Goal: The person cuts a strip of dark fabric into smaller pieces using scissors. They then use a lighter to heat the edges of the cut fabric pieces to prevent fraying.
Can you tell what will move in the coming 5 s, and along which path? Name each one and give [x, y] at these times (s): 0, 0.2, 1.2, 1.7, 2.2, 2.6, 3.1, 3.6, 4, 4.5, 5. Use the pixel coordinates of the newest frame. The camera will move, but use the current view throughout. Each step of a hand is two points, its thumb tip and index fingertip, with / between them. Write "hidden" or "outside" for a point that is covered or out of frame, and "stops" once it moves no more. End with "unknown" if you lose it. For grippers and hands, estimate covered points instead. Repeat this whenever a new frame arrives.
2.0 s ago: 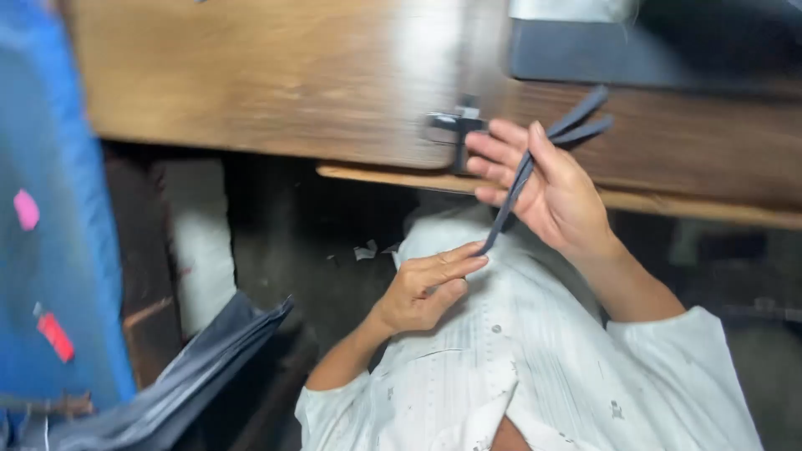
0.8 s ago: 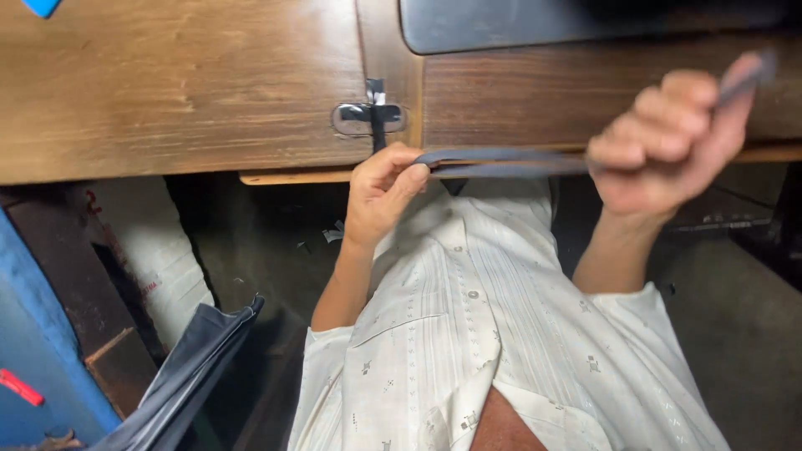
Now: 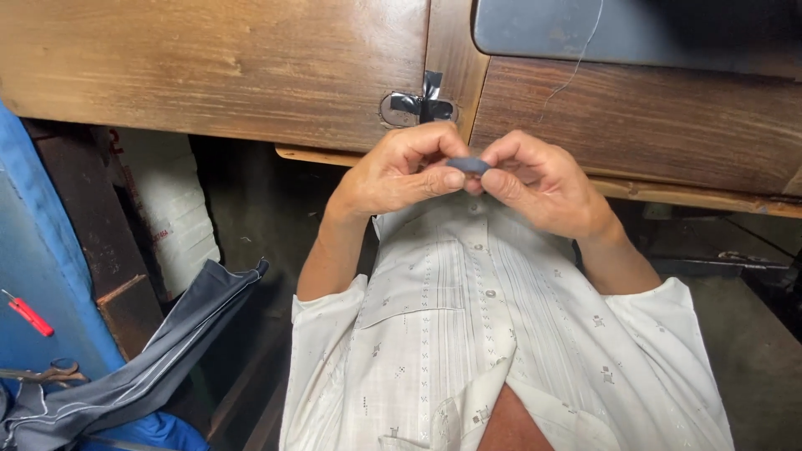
long dark fabric strip: [469, 165] [491, 150] [480, 140] [481, 128] [470, 142] [426, 148] [497, 149] [523, 164] [496, 146] [480, 150] [479, 140]
left hand: [476, 181]/[475, 174] [476, 182]/[492, 133] [460, 149]/[467, 140] [462, 148]/[466, 139] [463, 148]/[471, 132] [353, 117]/[359, 116] [377, 191]/[383, 187] [507, 180]/[514, 186] [483, 165]/[507, 178] [442, 158]/[456, 134] [338, 81]/[294, 39]
right hand: [477, 180]/[472, 171] [512, 170]/[500, 156] [504, 153]/[494, 146] [506, 144]/[494, 135] [470, 158]/[454, 150] [474, 154]/[460, 162] [577, 118]/[587, 108] [516, 151]/[528, 150] [507, 146]/[465, 134] [497, 156]/[478, 154] [493, 155]/[481, 143]

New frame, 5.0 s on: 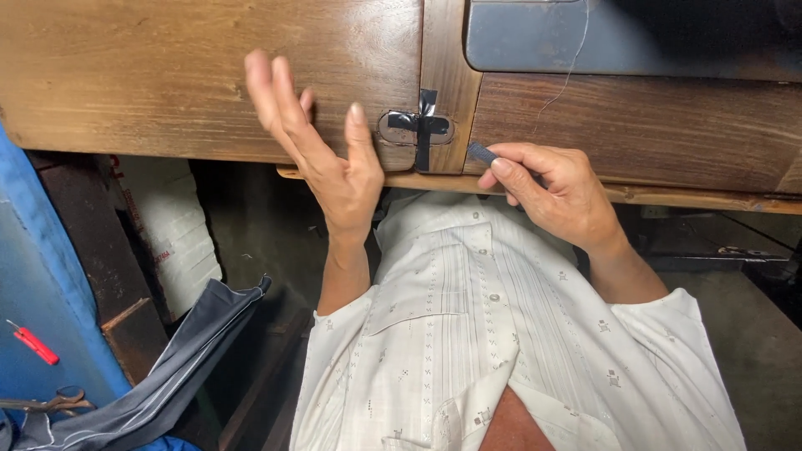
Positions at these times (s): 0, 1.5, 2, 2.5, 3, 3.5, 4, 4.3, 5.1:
long dark fabric strip: [482, 154] hidden [668, 173] [588, 160] [559, 163] [525, 175] [523, 176] [592, 154] [565, 165]
large metal scissors: [44, 403] [28, 417] [131, 362] [259, 294] [424, 207] [460, 208] [459, 211] [457, 214] [439, 218]
left hand: [345, 105]/[304, 69] [63, 400]/[58, 402] unknown

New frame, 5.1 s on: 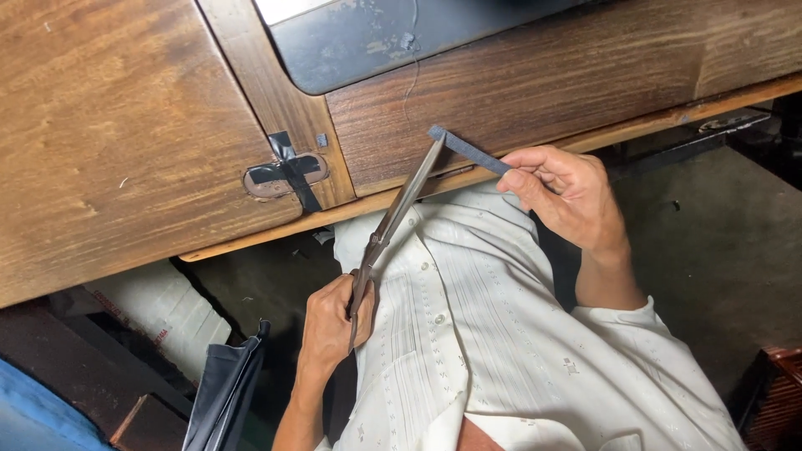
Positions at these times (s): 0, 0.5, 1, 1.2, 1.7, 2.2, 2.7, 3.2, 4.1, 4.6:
long dark fabric strip: [474, 153] [458, 153] [438, 156] [438, 156] [438, 159] [435, 163] [436, 163] [435, 160] [471, 160] [492, 160]
large metal scissors: [380, 238] [386, 238] [412, 230] [412, 229] [411, 229] [415, 228] [416, 229] [416, 226] [416, 226] [395, 236]
left hand: [368, 285]/[361, 310] [378, 284]/[370, 299] [390, 271]/[381, 286] [389, 272]/[383, 286] [395, 269]/[383, 280] [394, 272]/[386, 283] [392, 273]/[386, 283] [397, 269]/[389, 281] [396, 267]/[386, 284] [373, 278]/[363, 289]
right hand: [509, 177]/[505, 165] [501, 174]/[492, 170] [482, 184]/[475, 187] [481, 182]/[474, 193] [477, 186]/[473, 181] [474, 190]/[470, 198] [474, 190]/[473, 200] [473, 186]/[470, 199] [489, 172]/[480, 182] [500, 167]/[495, 147]

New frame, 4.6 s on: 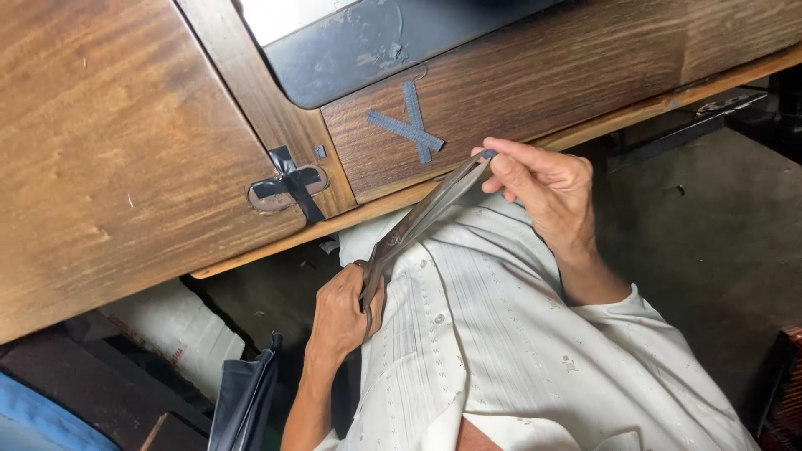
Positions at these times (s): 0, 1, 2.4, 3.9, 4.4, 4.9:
long dark fabric strip: [487, 155] [412, 151] [398, 163] [493, 144] [454, 156] [421, 150]
large metal scissors: [399, 238] [344, 264] [393, 239] [387, 243] [371, 255] [349, 266]
left hand: [380, 280]/[370, 292] [340, 329]/[320, 361] [382, 280]/[370, 291] [370, 282]/[356, 298] [352, 295]/[344, 314] [347, 325]/[325, 356]
right hand: [496, 162]/[489, 142] [446, 166]/[445, 162] [441, 182]/[431, 183] [501, 145]/[489, 134] [469, 168]/[457, 144] [452, 166]/[447, 157]

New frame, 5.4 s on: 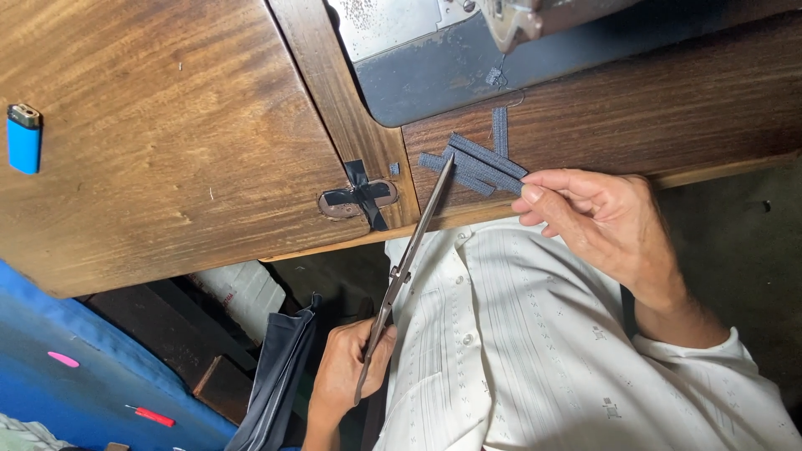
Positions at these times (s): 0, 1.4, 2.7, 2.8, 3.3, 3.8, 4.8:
long dark fabric strip: [495, 178] [465, 194] [459, 195] [458, 195] [458, 198] hidden hidden
large metal scissors: [400, 273] [440, 249] [447, 242] [447, 242] [445, 242] [449, 241] [48, 412]
left hand: [393, 330]/[368, 355] [422, 291]/[411, 303] [424, 284]/[417, 295] [423, 285]/[416, 297] [421, 284]/[416, 299] [424, 284]/[413, 305] [112, 388]/[149, 403]
right hand: [529, 195]/[521, 190] [511, 226]/[500, 219] [504, 227]/[493, 222] [504, 228]/[495, 224] stops

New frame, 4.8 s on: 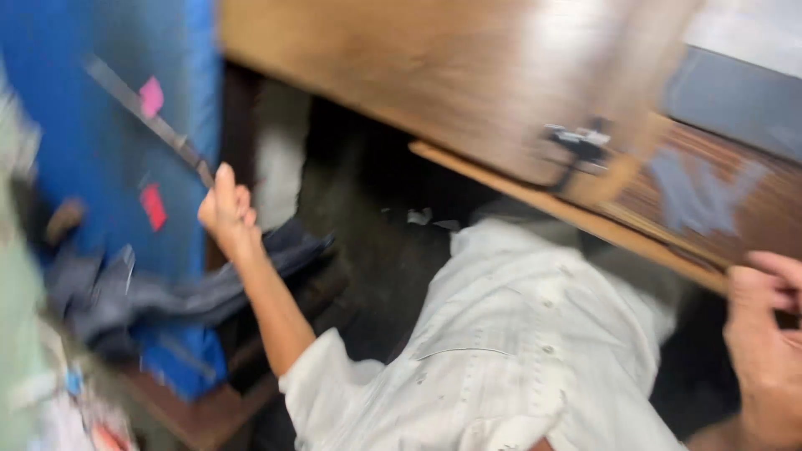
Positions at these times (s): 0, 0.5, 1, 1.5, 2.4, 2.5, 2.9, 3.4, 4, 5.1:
large metal scissors: [179, 144] [150, 231] [146, 167] [183, 186] stops
blue lighter: hidden hidden hidden outside [687, 164] [733, 161] [717, 149] [687, 271] [757, 206] [712, 260]
bunch of short dark fabric pieces: [702, 194] [738, 181] [778, 166] outside outside outside outside stops
short dark fabric piece: hidden hidden hidden [782, 180] [782, 180] [782, 180] [777, 174] [745, 258] [782, 317] [765, 324]
left hand: [223, 169]/[235, 204] [171, 228]/[190, 248] [183, 170]/[183, 197] [261, 32]/[260, 6] [693, 159]/[772, 149] [740, 173]/outside [725, 162]/[791, 158] [717, 293]/[778, 278] [775, 235]/outside [749, 268]/outside

